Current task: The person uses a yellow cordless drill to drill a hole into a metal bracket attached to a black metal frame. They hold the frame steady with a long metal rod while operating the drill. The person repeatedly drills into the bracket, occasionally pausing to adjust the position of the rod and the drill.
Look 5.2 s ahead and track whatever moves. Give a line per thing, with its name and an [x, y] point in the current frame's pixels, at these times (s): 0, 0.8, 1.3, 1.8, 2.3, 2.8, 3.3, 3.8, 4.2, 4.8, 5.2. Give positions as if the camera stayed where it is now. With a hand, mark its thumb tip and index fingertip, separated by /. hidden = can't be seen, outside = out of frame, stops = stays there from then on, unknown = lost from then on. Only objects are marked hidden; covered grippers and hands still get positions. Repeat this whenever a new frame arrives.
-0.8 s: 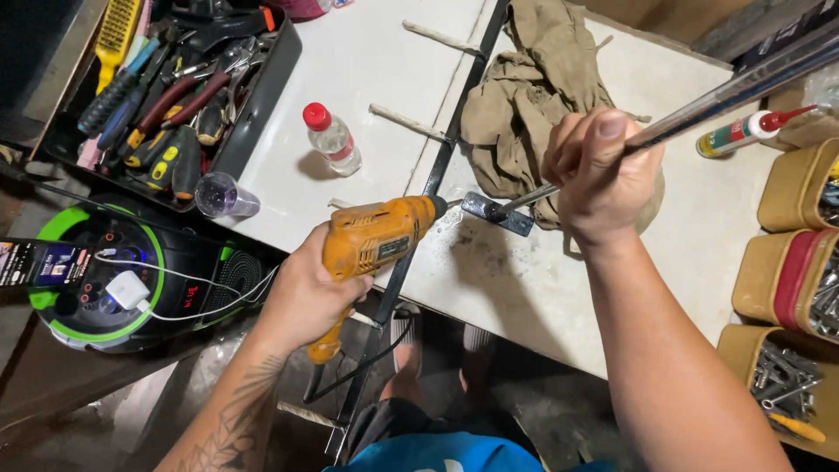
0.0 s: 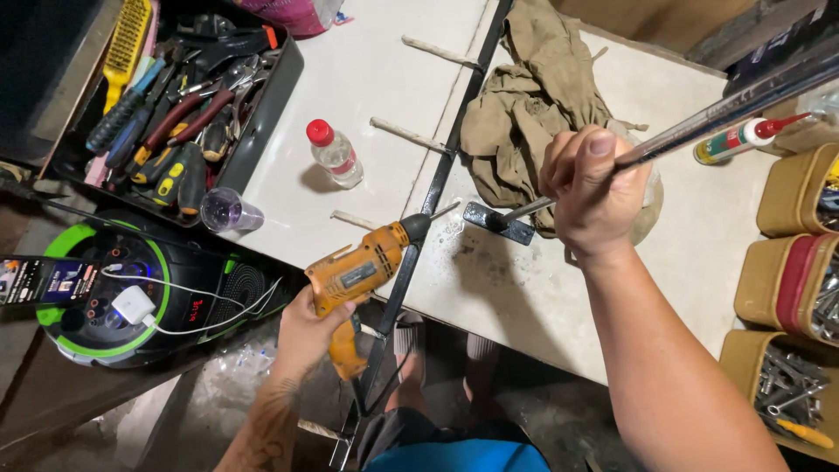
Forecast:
small clear bottle with red cap: [336, 156] [336, 156] [336, 156] [373, 173] [384, 179] [394, 169] [392, 168] [391, 165] [391, 167] [371, 142] [355, 143]
long metal rod with bracket base: [662, 144] [672, 135] [662, 139] [616, 112] [582, 101] [566, 96] [565, 92] [566, 91] [566, 91] [583, 109] [604, 128]
left hand: [350, 302]/[333, 289] [348, 319]/[312, 291] [349, 259]/[291, 214] [379, 199]/[369, 152] [398, 179]/[409, 174] [418, 167]/[419, 167] [415, 165]/[416, 165] [415, 163]/[416, 164] [414, 164]/[417, 164] [377, 169]/[371, 121] [376, 171]/[338, 126]
right hand: [604, 130]/[562, 186] [594, 136]/[554, 191] [592, 139]/[549, 193] [569, 112]/[523, 180] [530, 111]/[495, 181] [518, 110]/[493, 180] [518, 102]/[494, 174] [520, 102]/[492, 173] [519, 101]/[491, 173] [531, 109]/[497, 177] [547, 117]/[508, 170]

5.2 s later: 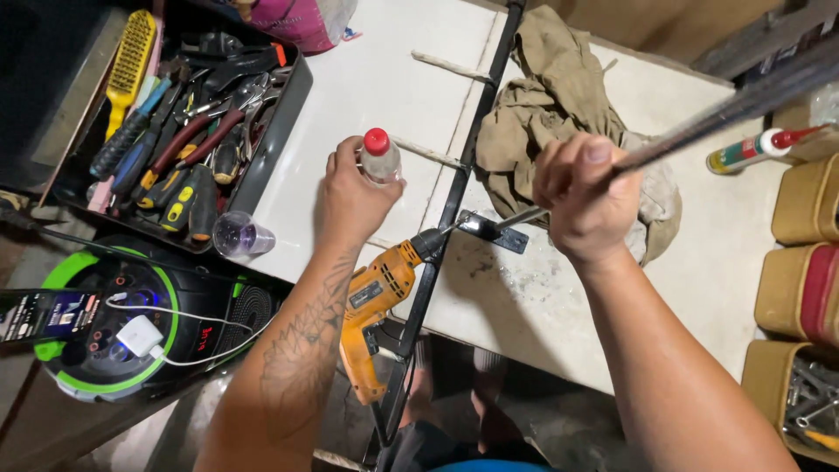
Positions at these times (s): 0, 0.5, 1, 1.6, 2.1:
long metal rod with bracket base: [662, 148] [699, 150] [666, 93] [580, 108] [580, 108]
left hand: [400, 190]/[361, 145] [345, 320]/[306, 304] [391, 345]/[327, 332] [396, 343]/[359, 347] [387, 386]/[368, 383]
right hand: [604, 138]/[555, 191] [595, 159]/[557, 201] [578, 198]/[552, 137] [648, 395]/[636, 387] [653, 405]/[649, 401]

